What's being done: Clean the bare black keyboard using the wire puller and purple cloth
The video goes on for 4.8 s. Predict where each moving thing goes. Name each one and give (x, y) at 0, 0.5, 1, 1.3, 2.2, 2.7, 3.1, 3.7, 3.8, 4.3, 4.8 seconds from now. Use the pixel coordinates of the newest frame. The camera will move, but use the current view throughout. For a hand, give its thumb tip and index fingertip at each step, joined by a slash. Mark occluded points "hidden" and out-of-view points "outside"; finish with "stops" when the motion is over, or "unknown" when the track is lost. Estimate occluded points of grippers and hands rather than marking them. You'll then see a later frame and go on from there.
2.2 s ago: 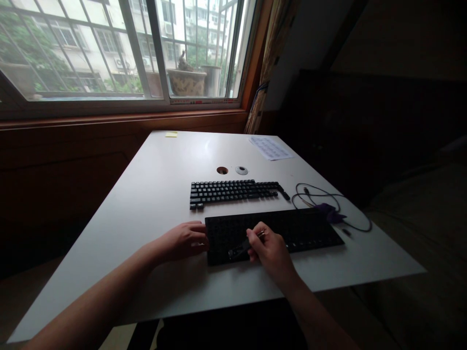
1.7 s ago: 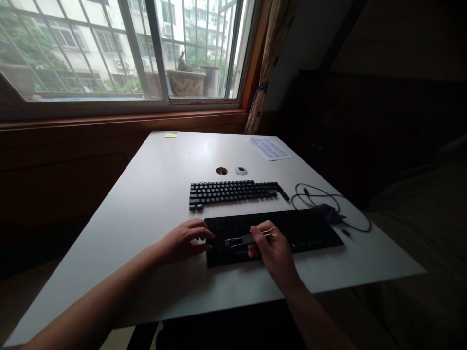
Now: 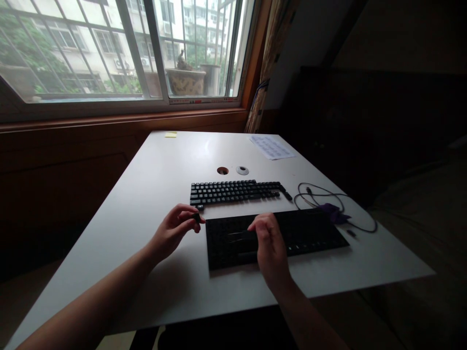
wire keycap puller: (246, 234) (225, 224) (215, 224) (216, 224) hidden hidden hidden hidden hidden hidden hidden
small black keycap: (197, 217) (201, 219) (204, 220) (205, 220) (210, 211) (209, 212) (209, 209) stops
left hand: (195, 221)/(195, 213) (197, 223)/(193, 220) (199, 222)/(198, 221) (199, 222)/(200, 218) (185, 208)/(187, 207) (186, 209)/(187, 208) (185, 207)/(186, 206) (190, 210)/(185, 200) (191, 211)/(185, 199) (192, 211)/(186, 197) (189, 207)/(185, 196)
right hand: (261, 223)/(253, 233) (219, 224)/(218, 226) (206, 225)/(205, 218) (208, 223)/(204, 217) (212, 211)/(210, 210) (215, 213)/(210, 210) (215, 212)/(208, 209) stops

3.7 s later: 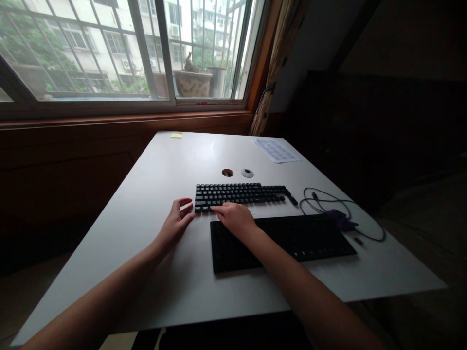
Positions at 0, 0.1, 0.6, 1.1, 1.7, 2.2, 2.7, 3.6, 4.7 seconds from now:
left hand: (196, 211)/(191, 201) (197, 212)/(191, 200) (198, 212)/(192, 198) (194, 208)/(191, 197) (177, 188)/(178, 181) (182, 174)/(185, 169) (186, 177)/(188, 172) stops
right hand: (218, 213)/(212, 208) (218, 213)/(212, 208) (217, 212)/(211, 208) (217, 212)/(212, 207) (245, 213)/(238, 208) (250, 219)/(241, 214) stops

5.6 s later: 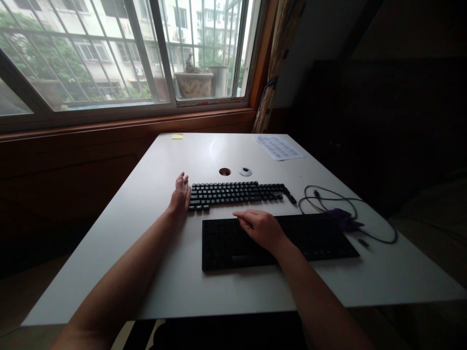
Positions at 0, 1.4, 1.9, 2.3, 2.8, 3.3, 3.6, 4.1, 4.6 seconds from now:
left hand: (182, 177)/(185, 172) (181, 178)/(184, 172) (182, 178)/(185, 172) (182, 177)/(185, 173) (180, 177)/(181, 176) (187, 210)/(185, 212) (192, 212)/(186, 213) (189, 212)/(192, 206) (189, 211)/(193, 209)
right hand: (242, 220)/(233, 215) (241, 220)/(234, 215) (241, 220)/(233, 215) (241, 220)/(233, 215) (262, 203)/(254, 197) (275, 199)/(263, 208) (268, 202)/(260, 212) (264, 204)/(259, 213) (263, 205)/(258, 215)

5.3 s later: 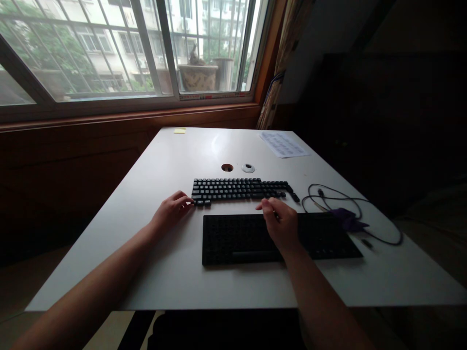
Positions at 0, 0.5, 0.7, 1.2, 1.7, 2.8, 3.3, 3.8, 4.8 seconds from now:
wire keycap puller: (276, 215) (275, 215) (275, 215) (274, 215) (228, 214) hidden hidden hidden (338, 273)
left hand: (192, 205)/(194, 204) (193, 206)/(194, 202) (193, 206)/(196, 201) (197, 210)/(202, 202) (190, 204)/(191, 190) (191, 215)/(187, 193) unknown
right hand: (263, 202)/(259, 212) (262, 203)/(258, 213) (263, 203)/(258, 213) (261, 203)/(257, 214) (223, 211)/(217, 202) (211, 212)/(207, 202) (211, 213)/(207, 202) (213, 209)/(208, 196) (357, 263)/(339, 268)

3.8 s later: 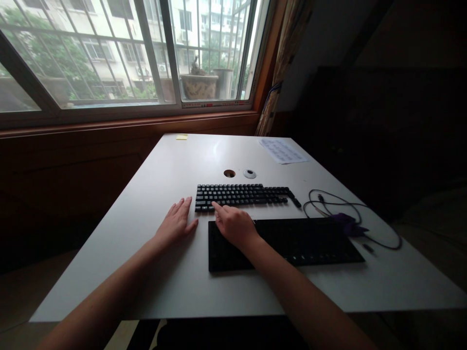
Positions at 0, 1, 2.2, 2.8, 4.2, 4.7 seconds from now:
left hand: (196, 220)/(191, 199) (199, 221)/(204, 220) (244, 266)/(239, 260) stops
right hand: (219, 215)/(213, 202) (361, 268)/(345, 272) (282, 263)/(276, 260) stops

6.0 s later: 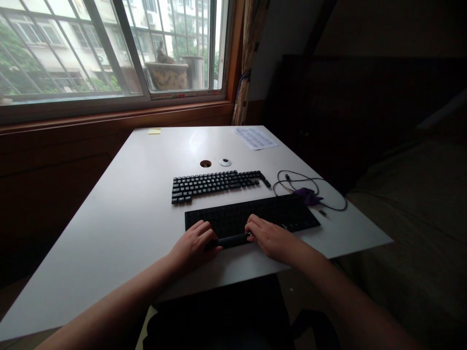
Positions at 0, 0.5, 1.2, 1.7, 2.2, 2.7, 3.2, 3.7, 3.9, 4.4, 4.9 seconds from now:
wire keycap puller: hidden hidden hidden hidden (292, 211) (289, 208) (287, 210) (281, 222) (275, 228) stops
long black spacebar keycap: (232, 239) (234, 242) (236, 240) (233, 233) (221, 221) (212, 211) (209, 203) (210, 204) (210, 203) (205, 198) (189, 187)
left hand: (219, 246)/(215, 242) (220, 250)/(218, 247) (220, 249)/(221, 246) (215, 238)/(216, 235) (209, 229)/(206, 226) (200, 221)/(197, 218) (198, 215)/(194, 210) (198, 216)/(196, 208) (199, 216)/(195, 209) (196, 211)/(188, 208) (181, 202)/(173, 202)
right hand: (250, 237)/(249, 237) (255, 241)/(252, 238) (257, 242)/(255, 240) (253, 233)/(252, 228) (291, 197)/(284, 203) (296, 189)/(293, 196) (287, 199)/(281, 203) (267, 219)/(261, 216) (261, 226)/(255, 221) stops

